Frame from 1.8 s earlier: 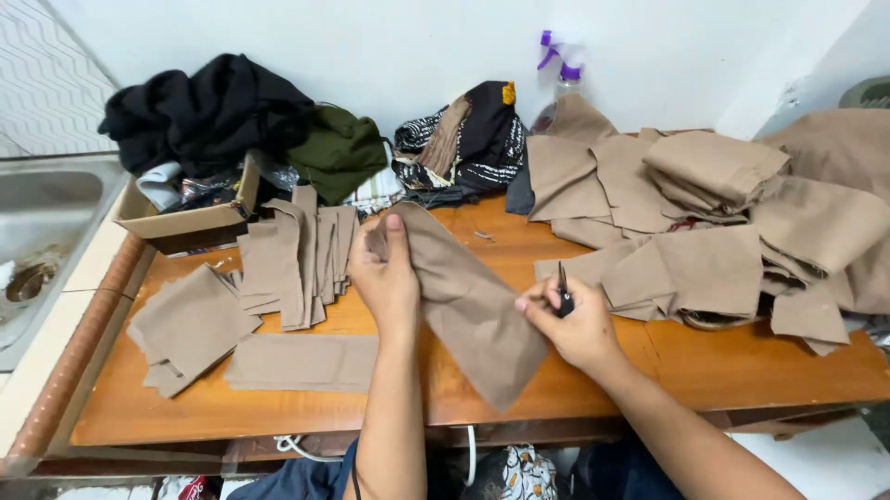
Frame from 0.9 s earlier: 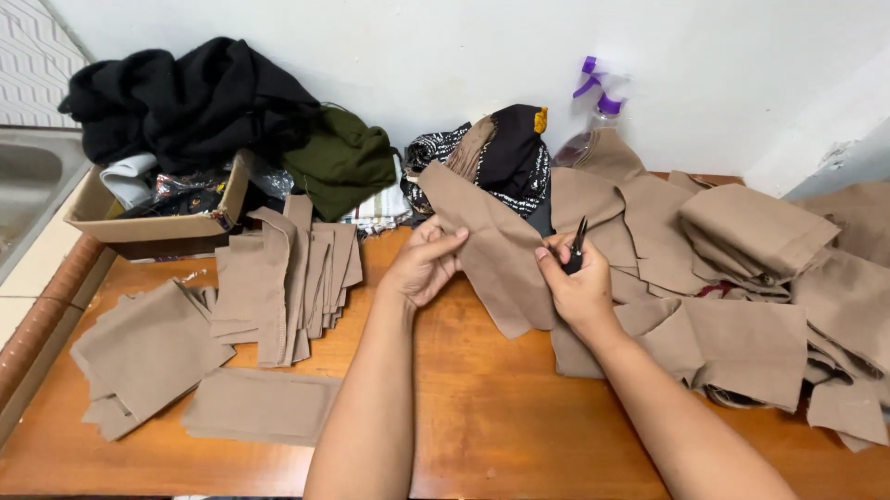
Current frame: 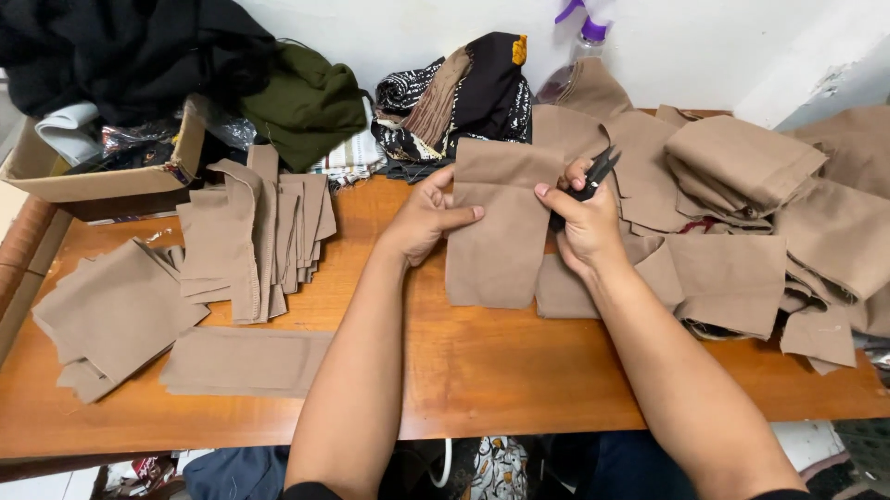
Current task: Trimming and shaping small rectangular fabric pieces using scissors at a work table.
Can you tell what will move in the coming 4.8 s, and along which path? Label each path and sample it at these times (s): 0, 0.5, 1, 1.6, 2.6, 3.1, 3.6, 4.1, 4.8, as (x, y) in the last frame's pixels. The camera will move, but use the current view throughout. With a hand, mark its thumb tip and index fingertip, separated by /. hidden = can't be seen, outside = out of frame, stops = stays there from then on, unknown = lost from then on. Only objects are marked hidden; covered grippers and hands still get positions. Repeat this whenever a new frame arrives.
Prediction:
tan fabric piece: (501, 219) (496, 212) (489, 241) (496, 231) (500, 210) (482, 190) (471, 178) stops
black thread snips: (591, 179) (583, 181) (561, 193) (564, 189) (583, 182) (582, 183) (595, 175) (582, 186) (587, 183)
left hand: (489, 214)/(481, 158) (457, 199)/(463, 186) (463, 202)/(477, 168) (475, 188)/(479, 173) (501, 232)/(503, 196) (470, 184)/(469, 169) (453, 174)/(459, 163) stops
right hand: (540, 188)/(581, 187) (554, 183)/(567, 187) (505, 226)/(552, 200) (510, 210)/(553, 196) (526, 200)/(571, 201) (525, 200)/(571, 197) (543, 183)/(579, 192) (523, 199)/(566, 202) (527, 193)/(570, 199)

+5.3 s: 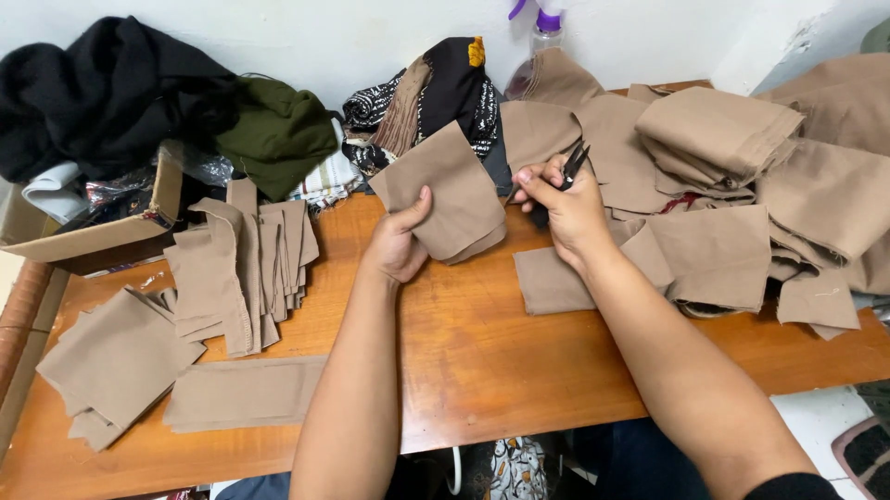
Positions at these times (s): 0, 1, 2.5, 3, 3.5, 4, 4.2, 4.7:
black thread snips: (570, 169) (550, 181) (508, 222) stops
left hand: (430, 188)/(436, 175) (462, 190)/(439, 174) (470, 190)/(438, 168) (478, 196)/(444, 173) (494, 201)/(465, 178) stops
right hand: (520, 173)/(556, 182) (500, 188)/(538, 198) (499, 187)/(496, 225) (499, 188)/(487, 217) (497, 188)/(490, 214) (497, 185)/(487, 216) stops

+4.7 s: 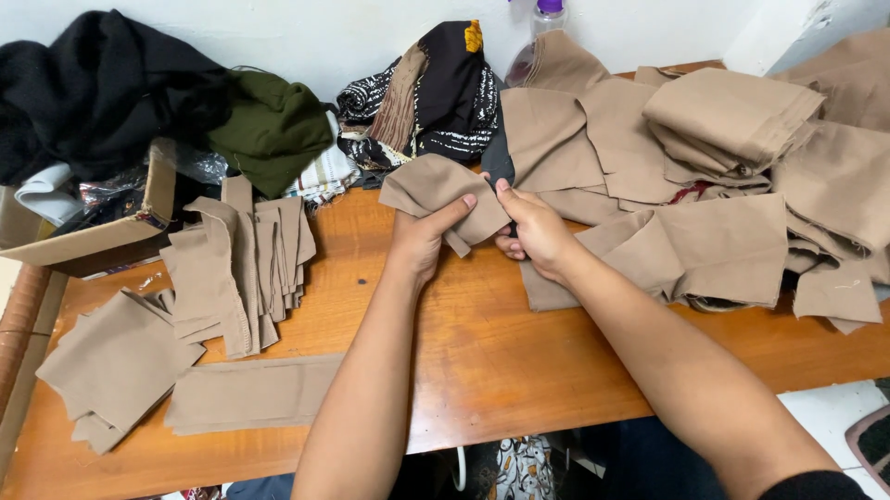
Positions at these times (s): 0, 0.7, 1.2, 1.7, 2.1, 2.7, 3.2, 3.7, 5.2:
tan fabric piece: (444, 196) (441, 195) (467, 216) (464, 207) (471, 212) (473, 214) (476, 212) (473, 206) (478, 246)
black thread snips: (508, 215) (524, 181) (543, 171) (541, 174) (542, 173) (549, 168) (555, 165) (591, 148) (519, 206)
left hand: (495, 196)/(461, 167) (386, 172)/(401, 138) (433, 176)/(435, 170) (432, 179)/(413, 172) (437, 190)/(429, 187) (446, 185)/(444, 170) (437, 177)/(447, 173) (419, 172)/(431, 167) (485, 189)/(480, 181)
right hand: (495, 172)/(483, 208) (490, 193)/(498, 188) (502, 191)/(510, 172) (500, 191)/(522, 174) (506, 178)/(524, 173) (508, 176)/(525, 169) (517, 162)/(525, 167) (563, 141)/(560, 121) (509, 179)/(494, 206)

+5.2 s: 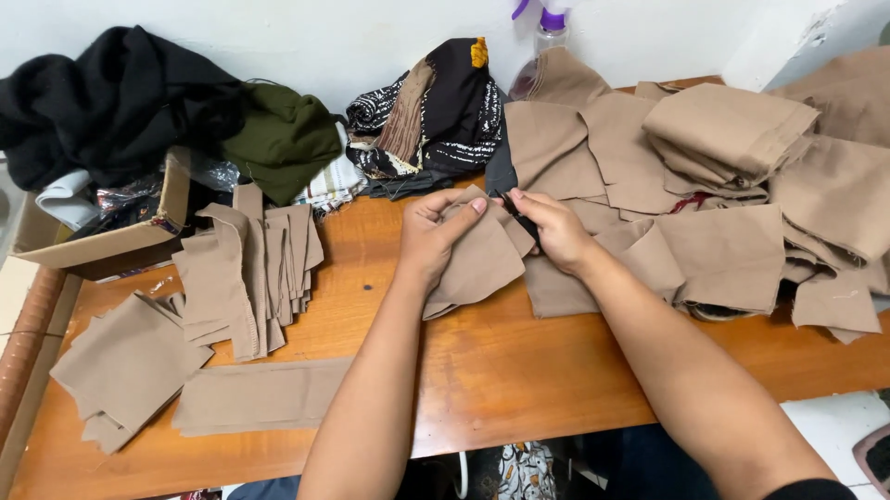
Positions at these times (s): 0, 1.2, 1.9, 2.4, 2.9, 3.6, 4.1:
black thread snips: (520, 215) (502, 209) (499, 206) hidden hidden hidden hidden

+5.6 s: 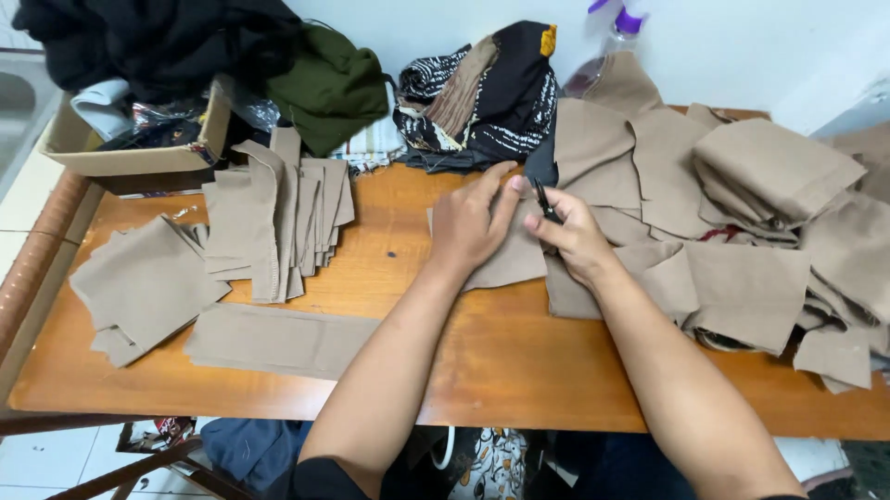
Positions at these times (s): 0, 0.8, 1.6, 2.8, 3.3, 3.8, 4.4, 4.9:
tan fabric piece: (506, 250) (489, 232) (516, 218) (475, 196) (424, 253) (423, 249) (430, 241) (422, 227)
black thread snips: (545, 204) (553, 206) (581, 206) (552, 193) (497, 217) (534, 217) (577, 205) (570, 205)
left hand: (513, 183)/(516, 165) (488, 180)/(489, 184) (498, 214)/(499, 211) (435, 165)/(440, 161) (417, 171)/(404, 150) (432, 159)/(389, 131) (410, 155)/(400, 149) (456, 213)/(455, 204)
right hand: (518, 211)/(517, 189) (507, 226)/(525, 207) (561, 182)/(563, 194) (515, 197)/(533, 192) (466, 223)/(471, 199) (525, 186)/(500, 198) (549, 186)/(546, 194) (537, 190)/(538, 192)

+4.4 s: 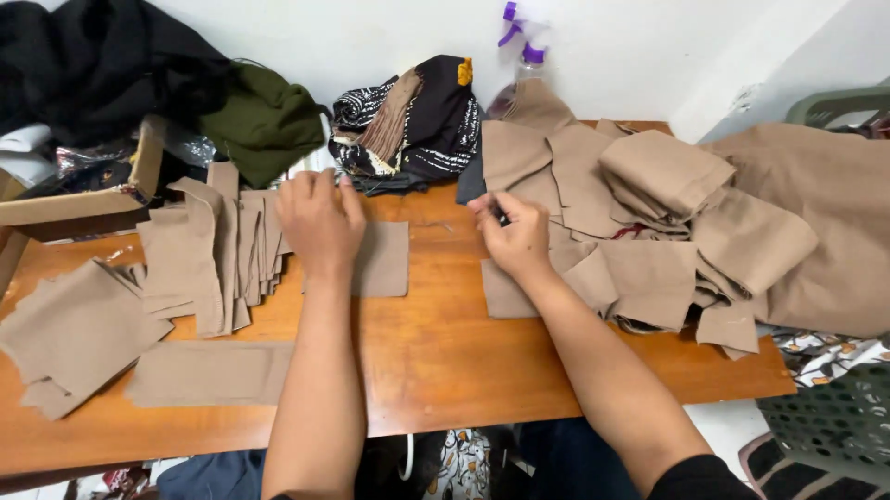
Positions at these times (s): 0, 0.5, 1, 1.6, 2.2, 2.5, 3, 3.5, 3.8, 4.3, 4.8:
tan fabric piece: (373, 260) (365, 247) (426, 250) (457, 202) (435, 175) (422, 177) (413, 191) (437, 209) (444, 211) (432, 222) (431, 222)
black thread snips: (501, 217) (494, 217) (481, 216) (518, 208) (511, 216) (495, 227) (516, 198) (514, 199) (520, 197) (519, 209) (490, 216)
left hand: (345, 181)/(336, 176) (396, 231)/(393, 223) (428, 205)/(426, 197) (394, 172)/(399, 167) (302, 206)/(382, 158) (356, 183)/(378, 159) (388, 202)/(394, 179) (415, 203)/(392, 162) (425, 206)/(393, 147) (415, 186)/(412, 197) (419, 191)/(409, 182)
right hand: (474, 201)/(471, 209) (463, 206)/(464, 207) (446, 221)/(457, 226) (507, 177)/(506, 192) (518, 179)/(505, 186) (493, 192)/(488, 200) (503, 181)/(482, 186) (483, 194)/(490, 197) (480, 196)/(504, 165) (487, 191)/(485, 193) (454, 227)/(468, 219)

